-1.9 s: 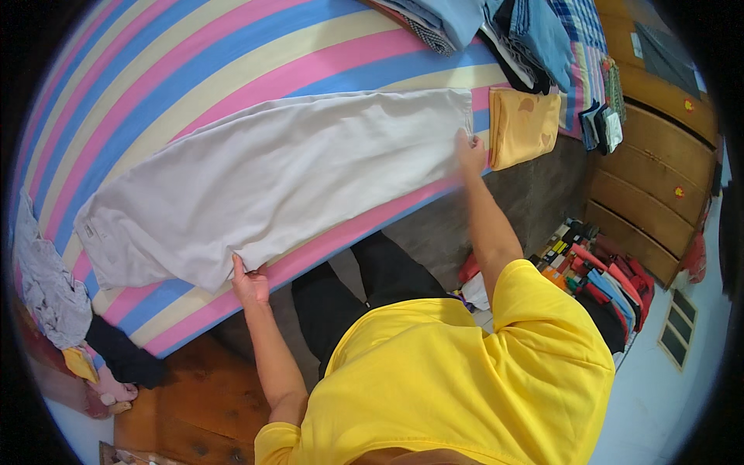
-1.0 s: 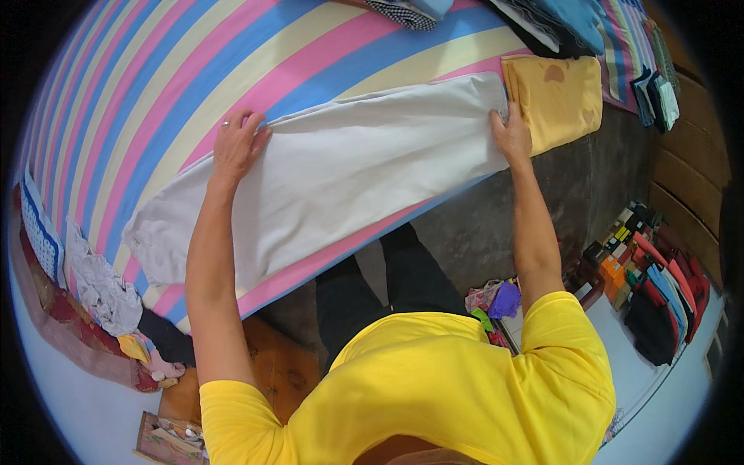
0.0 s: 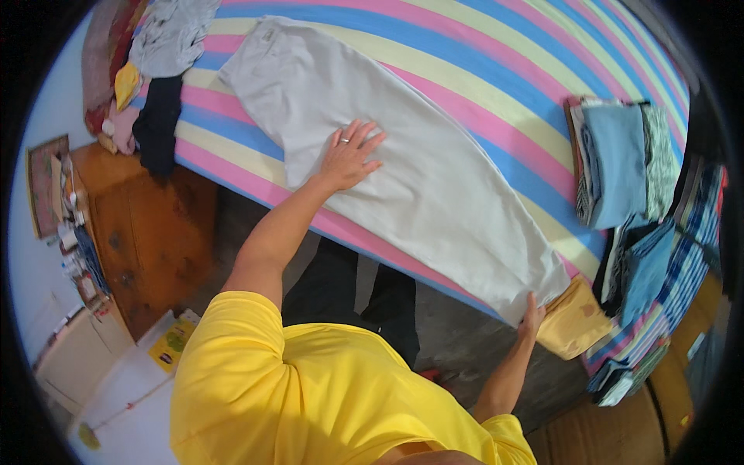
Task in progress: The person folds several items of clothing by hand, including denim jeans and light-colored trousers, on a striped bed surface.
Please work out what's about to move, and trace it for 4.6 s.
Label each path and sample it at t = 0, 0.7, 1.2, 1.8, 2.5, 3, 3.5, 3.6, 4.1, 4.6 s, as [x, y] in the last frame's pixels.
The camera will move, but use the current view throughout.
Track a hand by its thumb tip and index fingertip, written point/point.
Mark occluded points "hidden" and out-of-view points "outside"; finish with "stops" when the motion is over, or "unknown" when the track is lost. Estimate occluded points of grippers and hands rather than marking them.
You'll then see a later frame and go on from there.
light gray trousers: [389, 169] [321, 122] [342, 107] [326, 109] [289, 107] hidden [225, 199] hidden outside hidden
left hand: [377, 158]/[382, 133] [313, 136]/[351, 130] [355, 176]/[367, 173] [351, 197]/[358, 193] [276, 198]/[283, 186] unknown
right hand: [533, 293]/[536, 289] [285, 57]/[299, 36] [434, 87]/[446, 85] [423, 142]/[416, 131] [412, 110]/[413, 114] unknown

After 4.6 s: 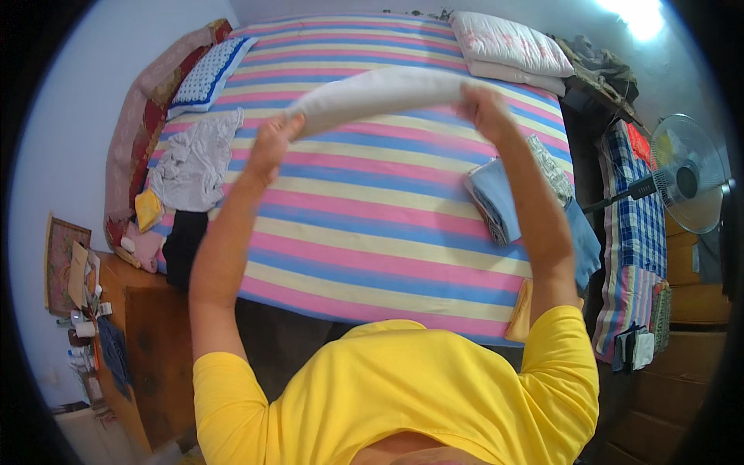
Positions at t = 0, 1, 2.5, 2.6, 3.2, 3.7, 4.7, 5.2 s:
light gray trousers: [378, 92] [385, 245] [385, 235] [384, 235] [385, 242] [379, 266] [384, 262] [385, 259]
left hand: [301, 119]/[309, 117] [362, 319]/[357, 321] [343, 193]/[343, 194] [342, 193]/[341, 194] [356, 297]/[339, 283] [333, 335]/[326, 332] [383, 224]/[375, 223] [385, 218]/[380, 224]
right hand: [462, 88]/[455, 93] [437, 292]/[437, 293] [409, 212]/[411, 212] [408, 212]/[410, 212] [432, 287]/[440, 282] [421, 329]/[424, 325] [400, 211]/[405, 207] [389, 218]/[387, 205]

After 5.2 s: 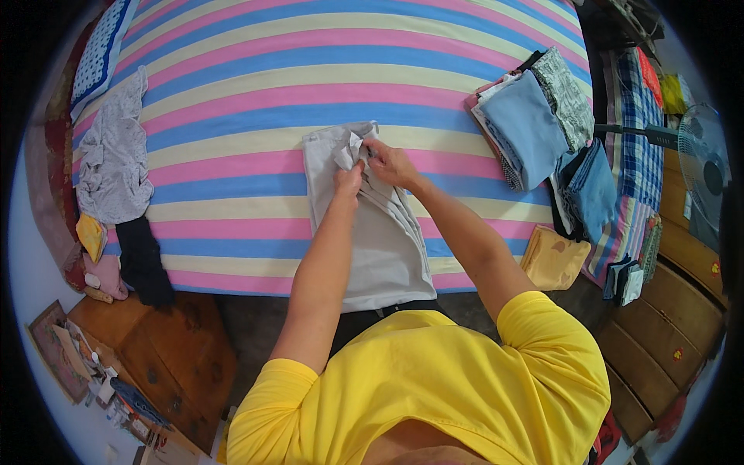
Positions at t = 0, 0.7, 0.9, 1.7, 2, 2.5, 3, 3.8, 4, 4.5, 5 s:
light gray trousers: [372, 219] [370, 216] [369, 216] [369, 215] [368, 216] [369, 215] [371, 218] [363, 223] [361, 207] [356, 171] [352, 185]
left hand: [363, 161]/[356, 165] [335, 176]/[346, 171] [325, 185]/[339, 175] [353, 171]/[350, 164] [354, 170]/[351, 163] [372, 166]/[358, 156] [352, 188]/[341, 173] [334, 303]/[339, 295] [296, 245]/[307, 234] [324, 179]/[311, 161] [322, 187]/[311, 158]
right hand: [370, 165]/[364, 146] [348, 159]/[339, 153] [342, 135]/[336, 131] [343, 161]/[339, 155] [341, 145]/[346, 139] [377, 122]/[387, 112] [414, 158]/[431, 151] [431, 281]/[428, 274] [435, 216]/[426, 212] [395, 134]/[407, 109] [392, 194]/[385, 188]

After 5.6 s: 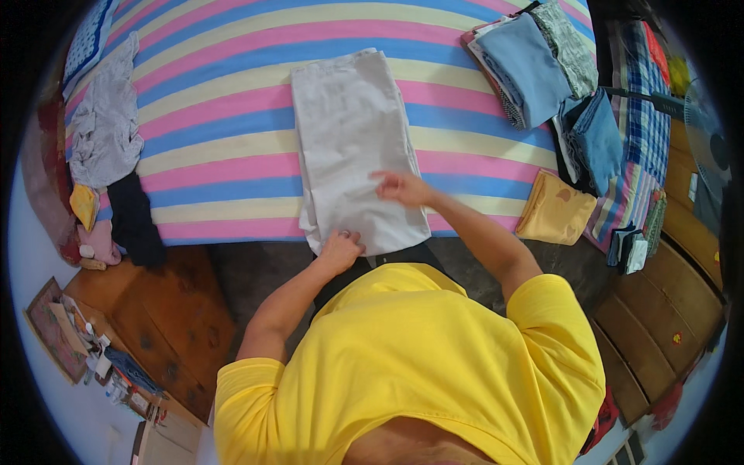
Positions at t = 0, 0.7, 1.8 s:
light gray trousers: [357, 153] [352, 131] [348, 106]
left hand: [355, 252]/[356, 252] [330, 166]/[333, 159] [296, 121]/[300, 119]
right hand: [388, 196]/[379, 181] [367, 145]/[362, 159] [402, 108]/[409, 105]

